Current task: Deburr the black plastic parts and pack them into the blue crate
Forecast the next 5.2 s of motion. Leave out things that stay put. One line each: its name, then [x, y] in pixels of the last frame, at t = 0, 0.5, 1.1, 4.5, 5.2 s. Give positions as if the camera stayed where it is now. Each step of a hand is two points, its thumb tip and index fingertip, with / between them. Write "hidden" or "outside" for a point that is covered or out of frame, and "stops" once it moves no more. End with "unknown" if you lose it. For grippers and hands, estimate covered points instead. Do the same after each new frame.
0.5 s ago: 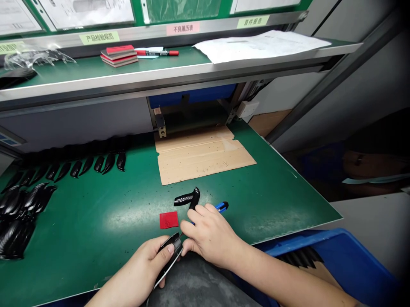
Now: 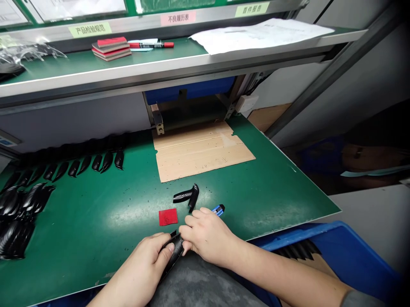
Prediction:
blue utility knife: [214, 213] [214, 210] [215, 206] hidden [179, 240]
curved black plastic part: [174, 250] [172, 245] [162, 247] [288, 286] [288, 286]
curved black plastic part: [193, 197] [193, 197] [193, 197] hidden [151, 223]
left hand: [176, 241]/[177, 259] [174, 238]/[181, 232] [168, 235]/[175, 241] unknown
right hand: [178, 245]/[189, 237] [184, 244]/[187, 229] [177, 244]/[189, 227] [339, 288]/[326, 281] [167, 271]/[171, 235]

